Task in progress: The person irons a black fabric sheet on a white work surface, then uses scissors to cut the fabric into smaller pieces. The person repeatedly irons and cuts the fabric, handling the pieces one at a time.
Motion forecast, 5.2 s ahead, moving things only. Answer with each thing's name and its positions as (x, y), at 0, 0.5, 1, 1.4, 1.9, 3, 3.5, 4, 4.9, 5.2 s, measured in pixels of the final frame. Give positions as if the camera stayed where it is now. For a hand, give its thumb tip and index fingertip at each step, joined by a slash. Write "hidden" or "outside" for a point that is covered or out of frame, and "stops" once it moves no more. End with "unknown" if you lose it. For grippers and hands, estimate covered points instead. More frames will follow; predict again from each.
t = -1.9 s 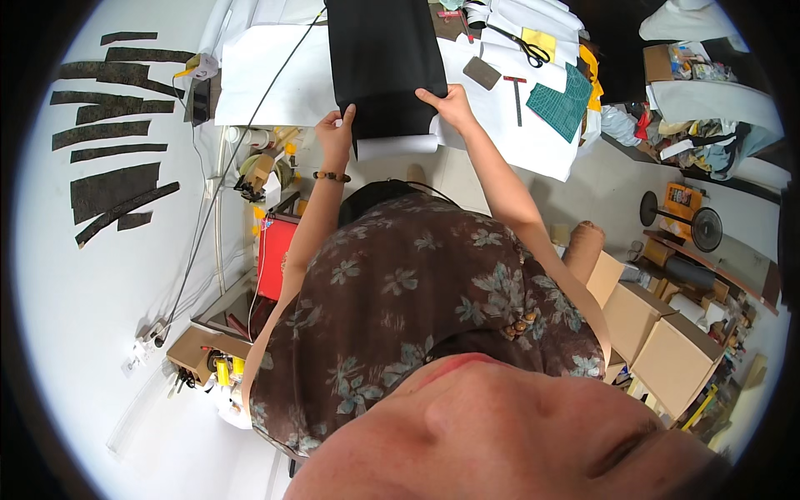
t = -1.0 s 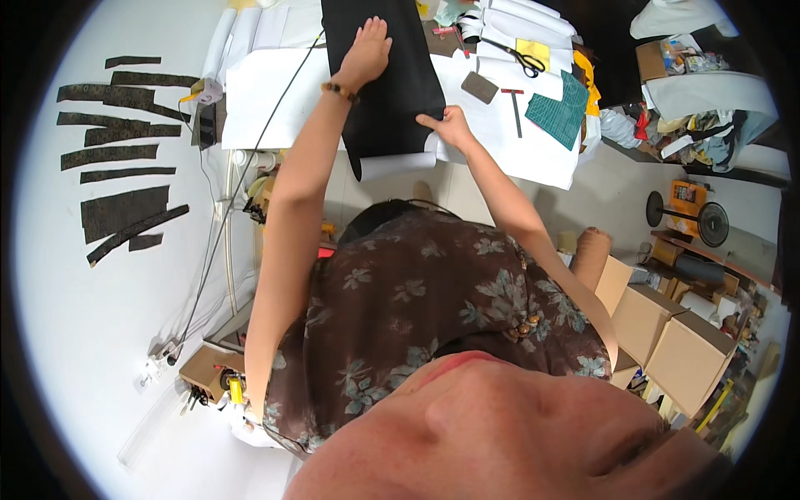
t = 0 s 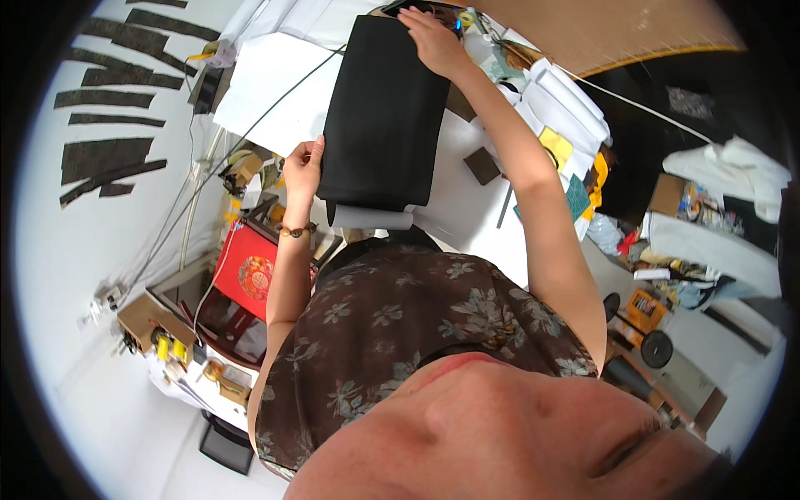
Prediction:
black and copper iron: (431, 12) (431, 12) hidden hidden hidden (417, 9) outside (436, 19) (396, 23) (391, 40)
left hand: (321, 139)/(321, 150) (324, 114)/(313, 131) (343, 77)/(336, 90) (348, 80)/(340, 95) (341, 93)/(334, 108) (412, 87)/(408, 58) (413, 98)/(383, 64) unknown
right hand: (410, 31)/(400, 16) (444, 37)/(461, 31) (423, 92)/(419, 90) (424, 94)/(424, 98) (424, 108)/(423, 111) (451, 16)/(451, 10) outside (417, 9)/outside (370, 10)/outside (364, 23)/(372, 6)

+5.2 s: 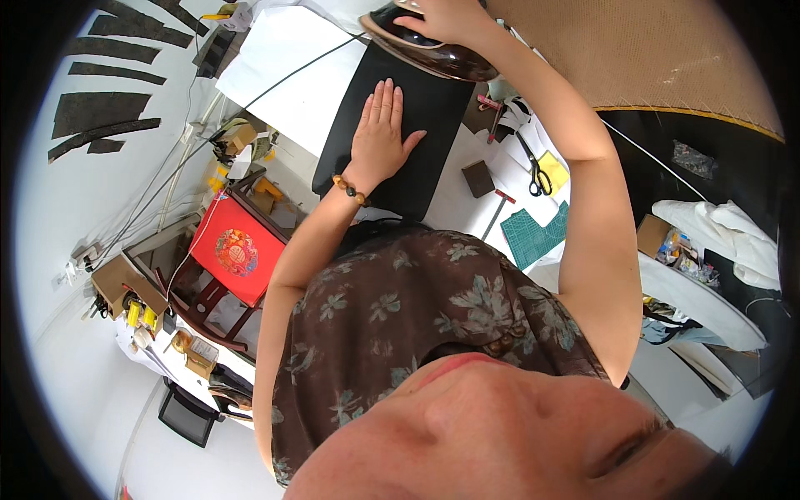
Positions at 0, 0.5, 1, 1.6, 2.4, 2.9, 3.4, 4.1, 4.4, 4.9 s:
black fabric sheet: (402, 125) (386, 133) (375, 146) (406, 135) stops
black and copper iron: (428, 45) (432, 86) (423, 95) (395, 114) (376, 172) (390, 181) (406, 161) (460, 104) (474, 73) (428, 163)
left hand: (423, 132)/(398, 89) (338, 121)/(333, 119) (339, 128)/(348, 132) (304, 98)/(344, 123) (269, 100)/(336, 108) (292, 98)/(340, 111) (331, 134)/(335, 117) (399, 133)/(386, 101) (407, 137)/(386, 101) (327, 128)/(315, 97)
right hand: (403, 18)/(415, 3) (420, 38)/(432, 13) (414, 40)/(427, 26) (367, 89)/(377, 68) (350, 166)/(356, 138) (373, 168)/(378, 143) (384, 151)/(398, 124) (441, 79)/(452, 59) (463, 28)/(475, 14) (411, 165)/(423, 140)

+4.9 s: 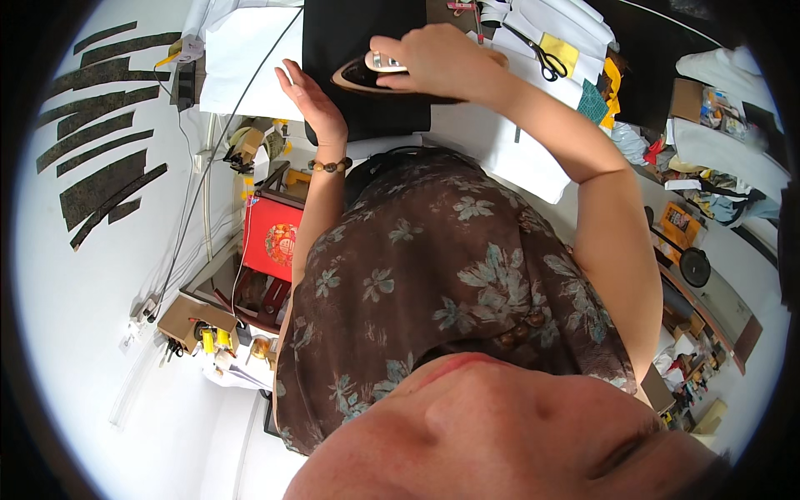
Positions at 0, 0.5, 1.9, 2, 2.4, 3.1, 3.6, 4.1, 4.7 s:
black and copper iron: (402, 72) outside outside outside (398, 23) (408, 98) outside outside (302, 97)
left hand: (294, 87)/(276, 69) (369, 69)/(347, 45) (332, 79)/(296, 55) (332, 79)/(295, 55) (332, 80)/(291, 58) (304, 81)/(278, 67) (405, 100)/(386, 70) stops
right hand: (386, 81)/(387, 54) outside outside outside (390, 14)/outside (412, 100)/(421, 72) outside outside (285, 112)/(266, 99)

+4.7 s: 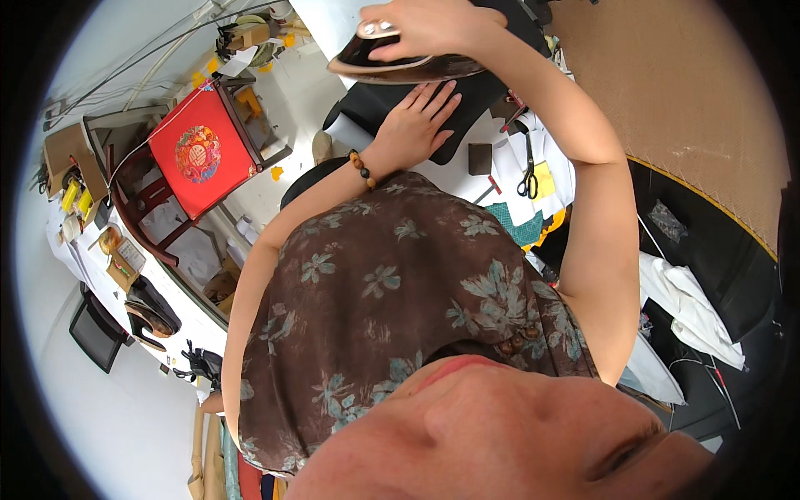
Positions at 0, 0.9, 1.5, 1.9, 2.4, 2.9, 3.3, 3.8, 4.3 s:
black and copper iron: (406, 56) (492, 13) (493, 51) (492, 76) (503, 116) (486, 113) (539, 68) outside (521, 15)
left hand: (452, 131)/(458, 96) (447, 137)/(453, 98) (443, 129)/(450, 96) (410, 99)/(430, 75) (407, 99)/(434, 72) (435, 83)/(445, 51) (443, 104)/(447, 54) (439, 108)/(445, 57) (431, 93)/(430, 44)
right hand: (384, 51)/(377, 24) outside outside (497, 47)/(514, 31) (517, 90)/(537, 93) (489, 81)/(508, 73) (548, 22)/(560, 19) outside (538, 15)/(548, 4)

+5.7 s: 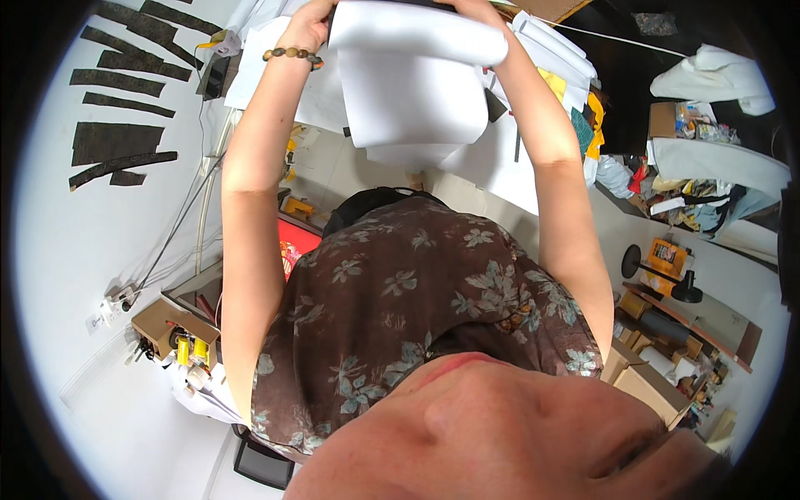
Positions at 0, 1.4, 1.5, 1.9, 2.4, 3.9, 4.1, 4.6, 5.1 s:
black fabric sheet: (400, 4) (340, 50) (341, 49) (339, 19) (396, 44) (407, 89) (403, 83) (401, 70) (403, 109)
white paper sheet: (415, 81) (435, 76) (439, 80) (437, 142) (490, 229) (477, 208) stops
left hand: outside (397, 105)/(408, 87) (401, 108)/(410, 89) (404, 108)/(409, 91) (407, 113)/(411, 97) (372, 102)/(393, 109) (382, 106)/(397, 113) (350, 48)/(376, 35) outside
right hand: outside (480, 39)/(473, 39) (486, 52)/(487, 45) (515, 213)/(509, 193) (572, 367)/(578, 353) (475, 92)/(459, 98) (465, 92)/(459, 105) (456, 46)/(451, 62) outside

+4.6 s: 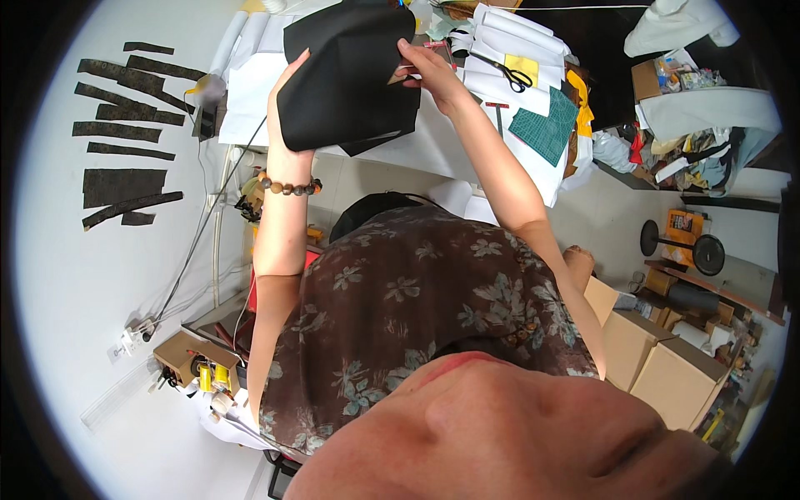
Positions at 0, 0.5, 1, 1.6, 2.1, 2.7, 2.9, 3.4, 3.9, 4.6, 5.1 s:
black fabric sheet: (350, 77) (367, 118) (382, 111) (371, 92) (365, 87) (365, 82) (364, 85) (365, 85) (369, 87) (363, 78) (371, 72)
left hand: (298, 67)/(318, 51) outside (326, 124)/(345, 122) (337, 125)/(341, 131) (334, 110)/(337, 114) (335, 117)/(336, 114) (334, 118)/(336, 115) (335, 121)/(337, 120) (340, 124)/(339, 130) (326, 18)/(323, 1) (347, 32)/(326, 14)
right hand: (399, 44)/(401, 62) outside (434, 94)/(422, 83) (410, 99)/(414, 106) (407, 83)/(406, 90) (410, 88)/(407, 93) (411, 90)/(407, 94) (411, 95)/(406, 94) (413, 99)/(409, 104) (328, 14)/outside (381, 8)/outside

